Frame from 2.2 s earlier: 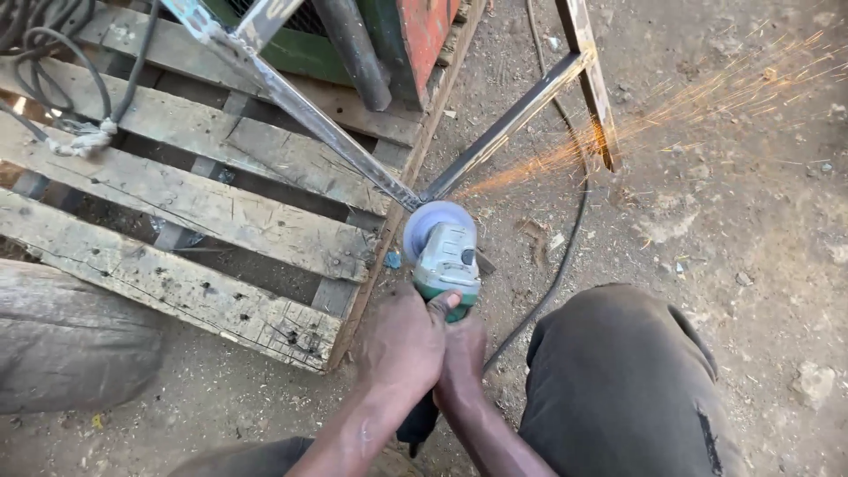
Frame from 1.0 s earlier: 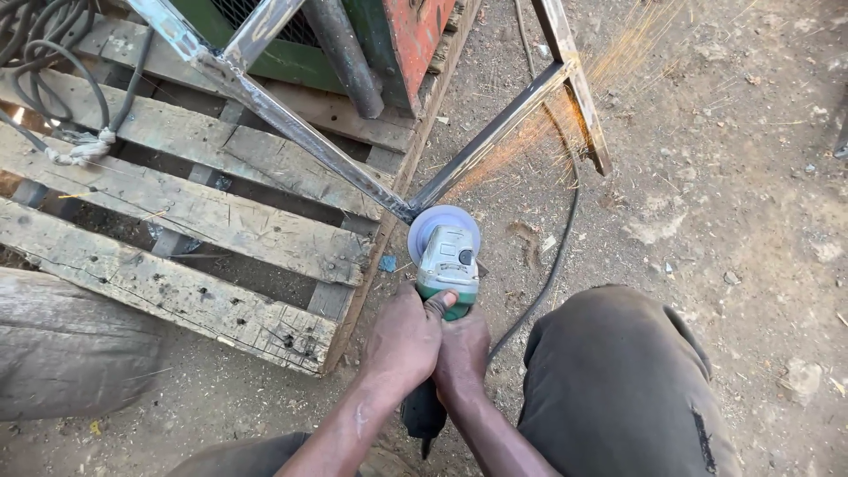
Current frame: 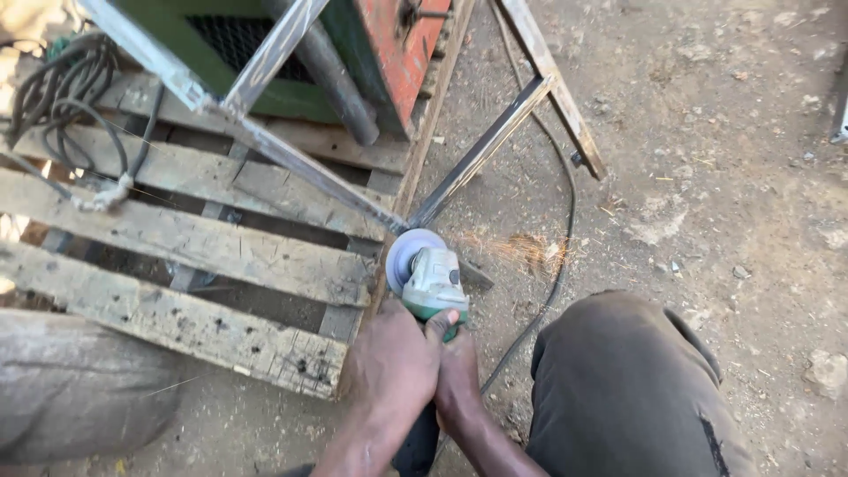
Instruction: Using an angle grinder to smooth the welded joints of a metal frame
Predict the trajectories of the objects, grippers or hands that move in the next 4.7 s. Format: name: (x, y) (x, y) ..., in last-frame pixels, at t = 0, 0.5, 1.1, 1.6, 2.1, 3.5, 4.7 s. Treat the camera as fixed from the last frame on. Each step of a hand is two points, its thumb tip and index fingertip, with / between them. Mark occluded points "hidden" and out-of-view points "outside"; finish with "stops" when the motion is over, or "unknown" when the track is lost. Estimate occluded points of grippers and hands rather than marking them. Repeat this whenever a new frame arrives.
left hand: (453, 313)/(411, 332) (453, 307)/(411, 323) (461, 301)/(414, 316) (456, 308)/(402, 317) (446, 306)/(394, 317) (448, 313)/(419, 318) (439, 315)/(410, 325)
right hand: (443, 305)/(410, 335) (451, 296)/(415, 326) (452, 294)/(421, 313) (450, 302)/(411, 322) (446, 304)/(416, 331) (438, 301)/(416, 328) (431, 310)/(426, 323)

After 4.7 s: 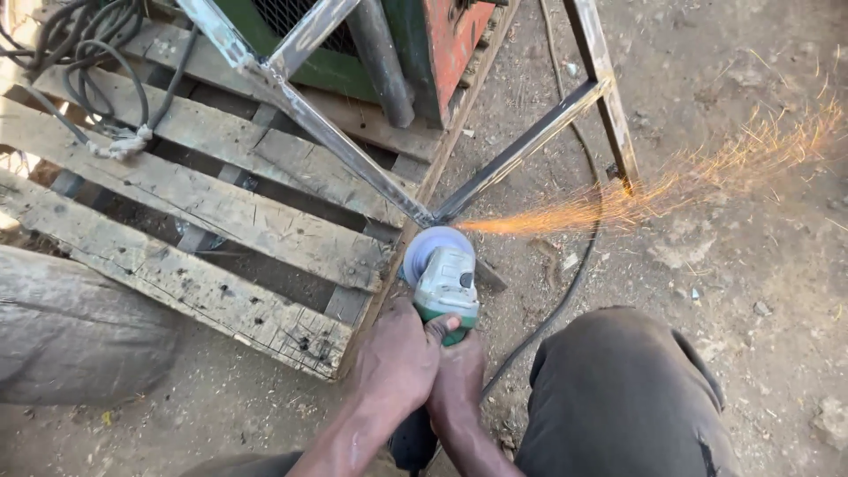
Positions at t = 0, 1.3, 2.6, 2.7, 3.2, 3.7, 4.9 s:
green and grey angle grinder: (444, 309) (437, 316) (462, 307) (470, 306) (475, 281) stops
left hand: (449, 321)/(417, 326) (446, 328)/(406, 341) (476, 317)/(452, 359) (483, 313)/(457, 342) (477, 289)/(453, 304) (476, 288)/(454, 301) (485, 282)/(452, 297)
right hand: (440, 313)/(432, 325) (431, 326)/(429, 323) (459, 315)/(452, 318) (464, 319)/(448, 337) (477, 299)/(474, 307) (475, 301)/(468, 313) (464, 298)/(461, 311)

